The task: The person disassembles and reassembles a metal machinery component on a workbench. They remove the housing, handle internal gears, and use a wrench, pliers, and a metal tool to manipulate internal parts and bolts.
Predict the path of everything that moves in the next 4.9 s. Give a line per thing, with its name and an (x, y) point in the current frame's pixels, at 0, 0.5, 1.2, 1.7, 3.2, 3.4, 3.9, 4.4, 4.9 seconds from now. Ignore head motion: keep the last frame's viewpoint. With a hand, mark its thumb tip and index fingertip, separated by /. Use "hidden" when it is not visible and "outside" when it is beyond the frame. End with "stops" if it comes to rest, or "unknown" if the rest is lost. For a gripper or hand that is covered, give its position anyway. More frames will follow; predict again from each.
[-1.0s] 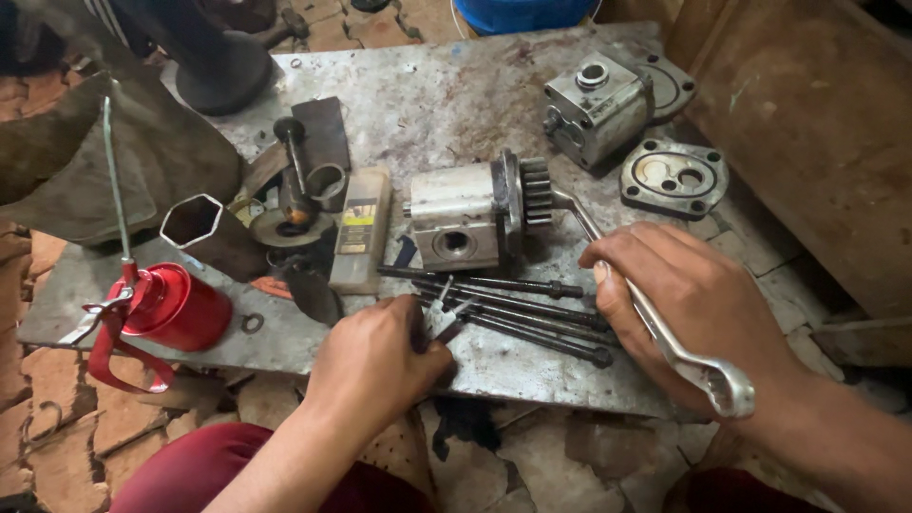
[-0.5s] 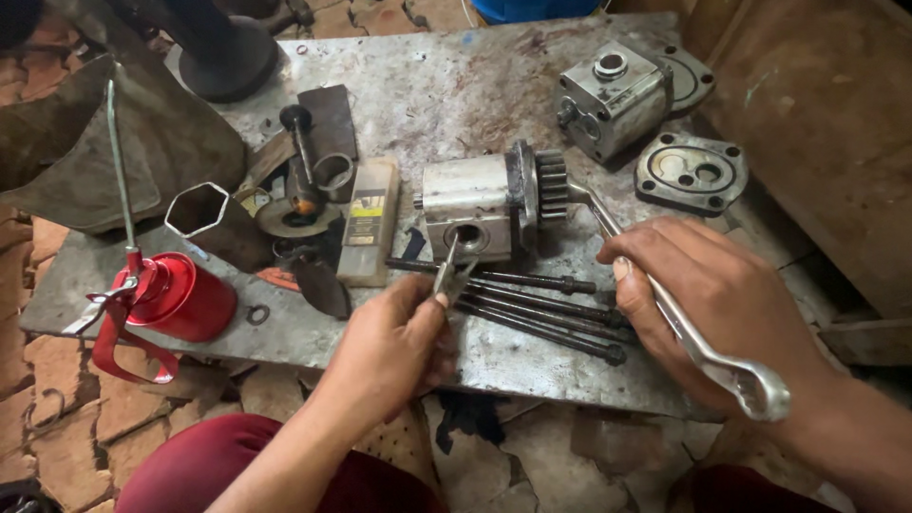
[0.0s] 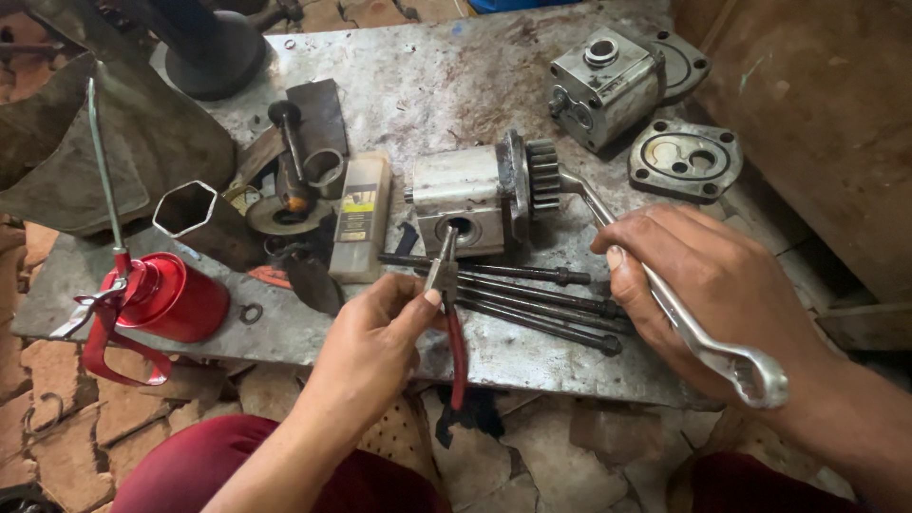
red-handled pliers: (447, 299) (437, 307) (439, 309) (438, 308) (450, 296) (437, 283) (446, 292) (423, 282) (440, 274)
silver ring wrench: (664, 295) (663, 293) (668, 295) (666, 298) (658, 302) (644, 310) (644, 312) (649, 305) (615, 318)
left hand: (434, 292)/(442, 309) (438, 284)/(434, 259) (430, 306)/(447, 259) (454, 281)/(459, 255) (460, 256)/(444, 227) (448, 251)/(431, 210) (456, 252)/(435, 213) (459, 249)/(440, 235) (461, 239)/(440, 234)
right hand: (619, 258)/(610, 246) (621, 259)/(608, 248) (623, 264)/(613, 247) (621, 266)/(612, 250) (615, 264)/(607, 254) (608, 275)/(604, 262) (607, 273)/(601, 260) (610, 271)/(607, 257) (596, 313)/(593, 276)

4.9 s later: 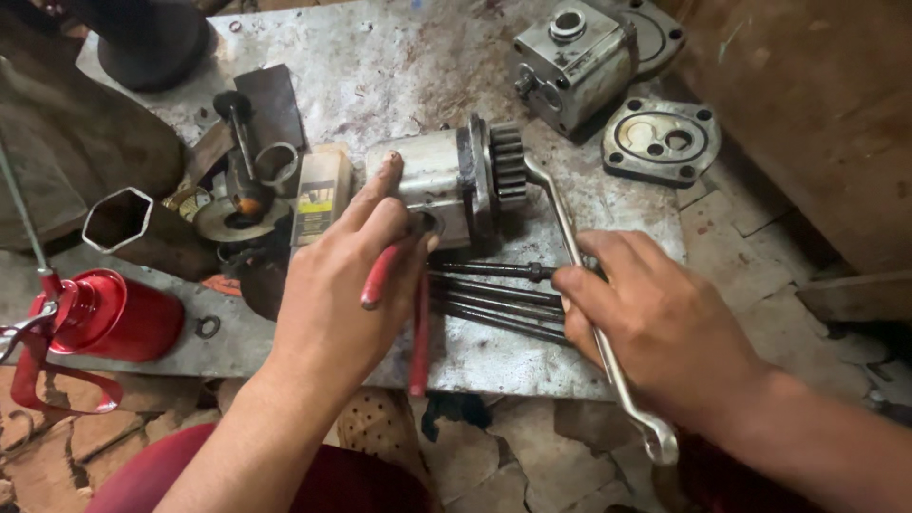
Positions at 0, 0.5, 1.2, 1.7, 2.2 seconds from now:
silver ring wrench: (594, 316) (600, 305) (700, 208) (626, 307) (650, 269)
right hand: (574, 312)/(569, 272) (586, 305)/(582, 265) (609, 196)/(603, 208) (585, 273)/(580, 258) (585, 225)/(586, 231)

